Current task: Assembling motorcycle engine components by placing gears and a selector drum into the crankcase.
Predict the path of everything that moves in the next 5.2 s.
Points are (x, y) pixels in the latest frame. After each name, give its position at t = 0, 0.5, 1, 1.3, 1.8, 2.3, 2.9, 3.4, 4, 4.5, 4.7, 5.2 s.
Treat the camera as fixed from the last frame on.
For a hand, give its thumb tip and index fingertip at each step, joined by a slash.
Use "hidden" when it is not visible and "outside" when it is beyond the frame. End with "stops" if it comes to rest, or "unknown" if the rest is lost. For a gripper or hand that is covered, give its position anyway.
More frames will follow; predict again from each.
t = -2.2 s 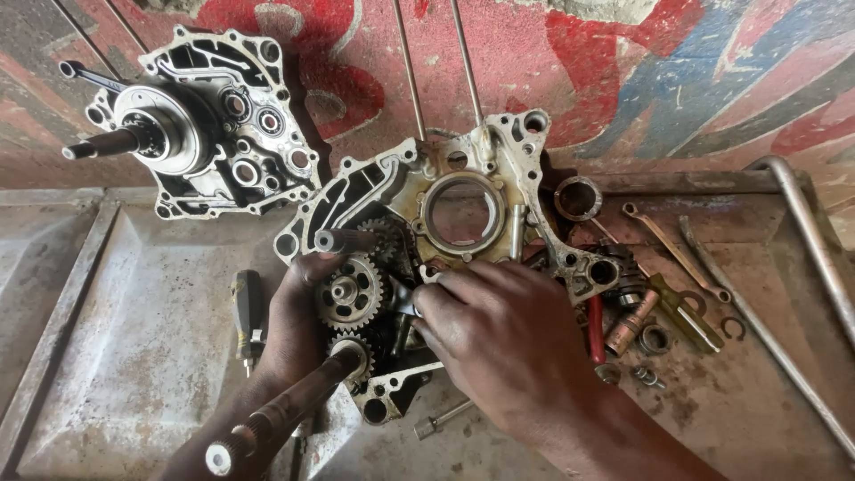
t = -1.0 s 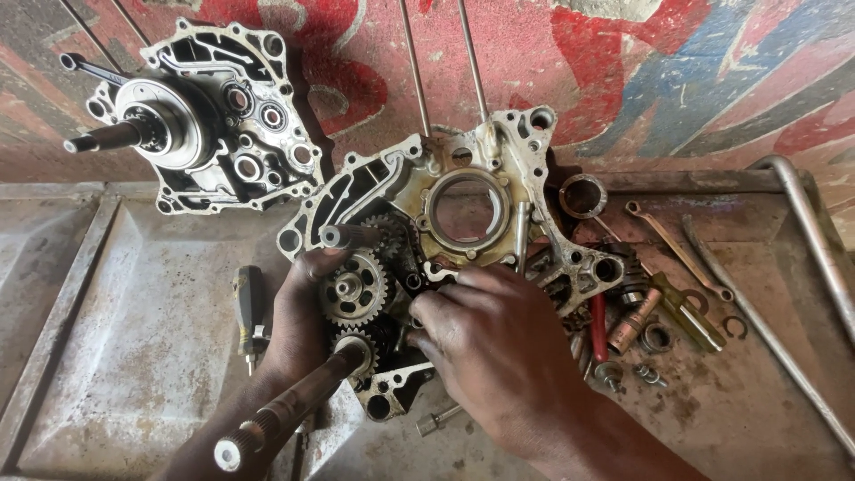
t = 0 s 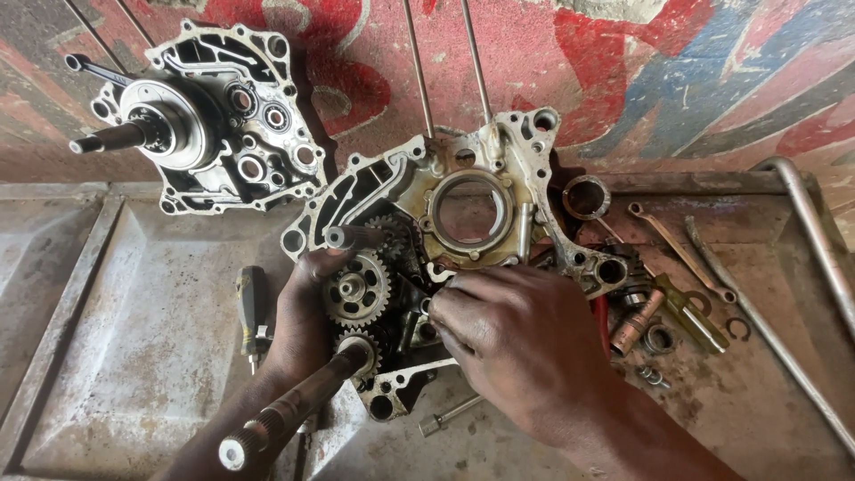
crankcase half with gears and shafts: (437, 259) (439, 260) (442, 261) (448, 260) (442, 263) (449, 263) (448, 267) (444, 271) (447, 270) (442, 282) stops
metal shift fork: (423, 302) (416, 295) (449, 257) (472, 217) (452, 239) (430, 300) (414, 305) (417, 309) (409, 310) (418, 311) (425, 310) (423, 301)
left hand: (340, 253)/(383, 235) (339, 253)/(387, 237) (352, 254)/(398, 245) (349, 250)/(415, 233) (344, 255)/(379, 244) (338, 254)/(387, 237) (337, 258)/(383, 244) (334, 259)/(377, 244) (338, 257)/(382, 254) (350, 263)/(414, 252) (352, 262)/(403, 253) (349, 266)/(378, 243)
right hand: (439, 320)/(452, 331) (453, 330)/(428, 306) (483, 279)/(480, 268) (514, 215)/(519, 266) (482, 256)/(486, 273) (472, 338)/(457, 331) (476, 341)/(455, 350) (493, 342)/(433, 333) (471, 341)/(433, 340) (438, 343)/(438, 314) (435, 346)/(456, 295) (444, 322)/(434, 299)

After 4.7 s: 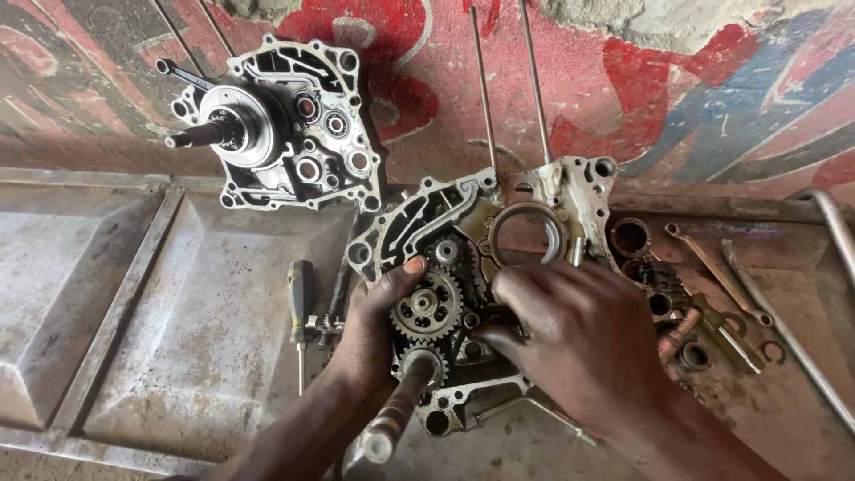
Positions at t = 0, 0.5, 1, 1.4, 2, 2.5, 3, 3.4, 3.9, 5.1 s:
crankcase half with gears and shafts: (489, 287) (486, 286) (483, 283) (479, 279) (484, 281) (482, 288) (483, 299) stops
metal shift fork: (472, 313) (473, 304) (475, 294) hidden hidden hidden hidden hidden hidden hidden
left hand: (417, 263)/(452, 258) (415, 265)/(433, 247) (416, 263)/(427, 238) (417, 260)/(425, 245) (416, 260)/(421, 246) (418, 275)/(447, 266) (402, 276)/(430, 282) (396, 292)/(366, 365) (443, 327)/(485, 254) (448, 324)/(476, 261)
right hand: (478, 347)/(504, 299) (491, 325)/(486, 302) (492, 306)/(484, 290) (497, 316)/(484, 284) (496, 317)/(483, 280) (502, 328)/(483, 299) (504, 333)/(486, 286) (523, 332)/(487, 295) (479, 344)/(474, 292) (488, 342)/(484, 313)

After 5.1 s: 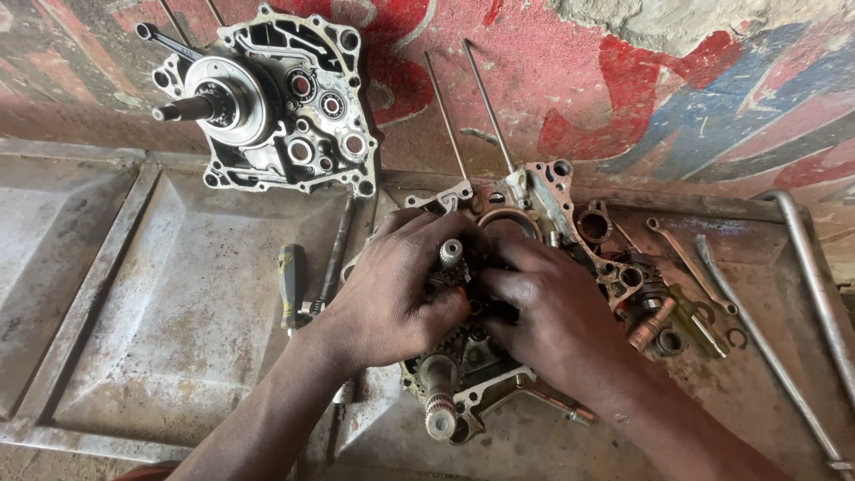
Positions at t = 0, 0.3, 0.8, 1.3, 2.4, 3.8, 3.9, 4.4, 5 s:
grooved selector drum: (647, 283) (647, 283) (647, 283) (647, 283) hidden (550, 258) (526, 270) (511, 261) (510, 258)
left hand: (452, 308)/(480, 248) (449, 309)/(475, 252) (461, 241)/(450, 276) (472, 258)/(473, 267) (468, 252)/(475, 262) (464, 246)/(467, 269) (467, 246)/(469, 266) (465, 243)/(481, 249) (465, 244)/(481, 236)
right hand: (483, 326)/(481, 299) (485, 323)/(480, 299) (475, 333)/(471, 294) (479, 336)/(464, 292) (586, 254)/(555, 229) (558, 311)/(549, 229) (534, 313)/(528, 246) (533, 309)/(540, 231) (544, 293)/(519, 217)

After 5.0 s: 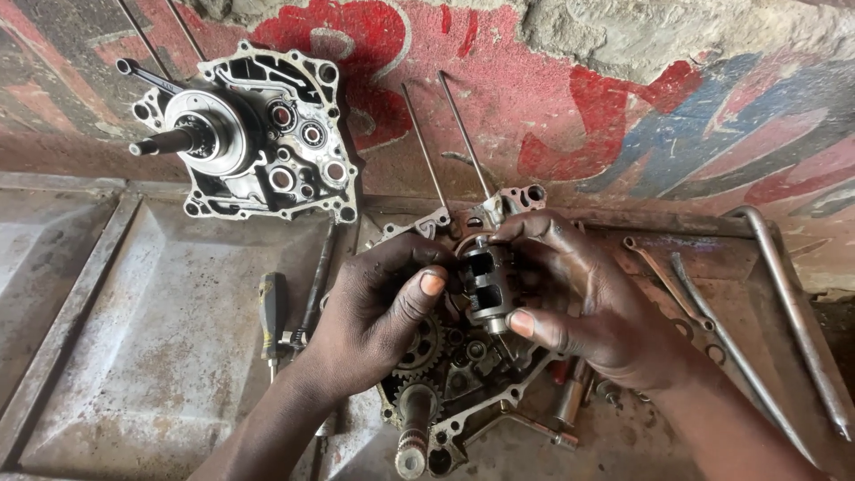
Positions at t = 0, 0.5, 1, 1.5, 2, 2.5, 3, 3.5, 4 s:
grooved selector drum: (488, 285) (489, 281) (529, 292) (532, 338) (523, 341) (517, 346) (508, 357) (495, 353) (486, 356)
right hand: (519, 321)/(495, 244) (523, 307)/(509, 233) (561, 295)/(504, 241) (540, 373)/(489, 324) (531, 378)/(502, 327) (545, 362)/(511, 338) (518, 383)/(494, 349) (493, 393)/(481, 345) (494, 386)/(469, 348)

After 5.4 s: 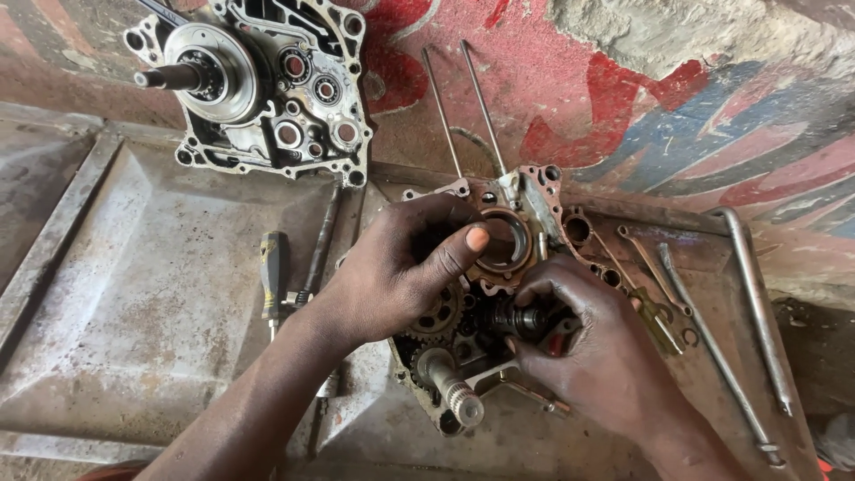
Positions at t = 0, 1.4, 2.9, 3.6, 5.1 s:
grooved selector drum: (513, 318) (521, 311) (498, 324) (498, 323) (491, 321)
right hand: (512, 343)/(517, 312) (504, 334)/(517, 301) (483, 351)/(478, 317) (480, 343)/(486, 298) (462, 320)/(463, 281)

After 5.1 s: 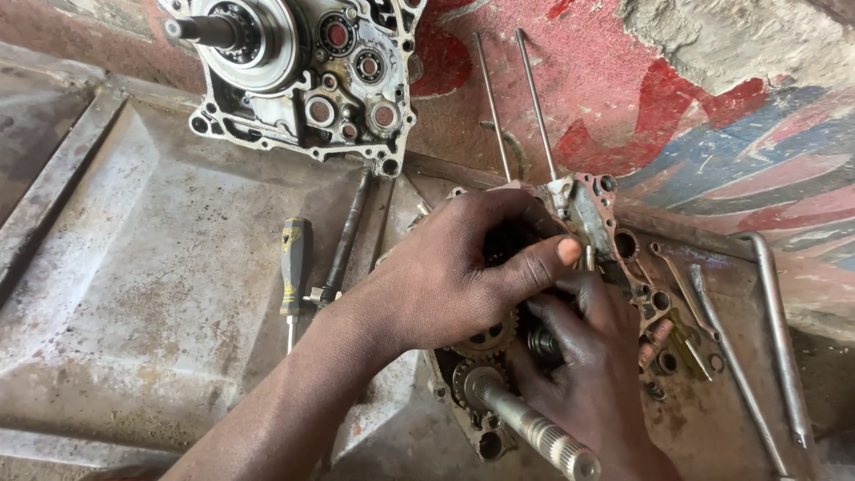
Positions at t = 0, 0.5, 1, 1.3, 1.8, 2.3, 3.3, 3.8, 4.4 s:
left hand: (579, 247)/(558, 262) (584, 251)/(568, 267) (576, 246)/(558, 260) (574, 251)/(544, 260) (578, 248)/(558, 259) (579, 252)/(555, 260) (586, 252)/(568, 261) (580, 248)/(554, 267) (576, 249)/(573, 253)
right hand: (507, 335)/(511, 294) (504, 341)/(509, 298) (522, 356)/(548, 319) (524, 356)/(556, 303) (520, 344)/(548, 322) (513, 340)/(562, 316) (502, 347)/(515, 297) (510, 345)/(514, 303) (511, 345)/(515, 305)

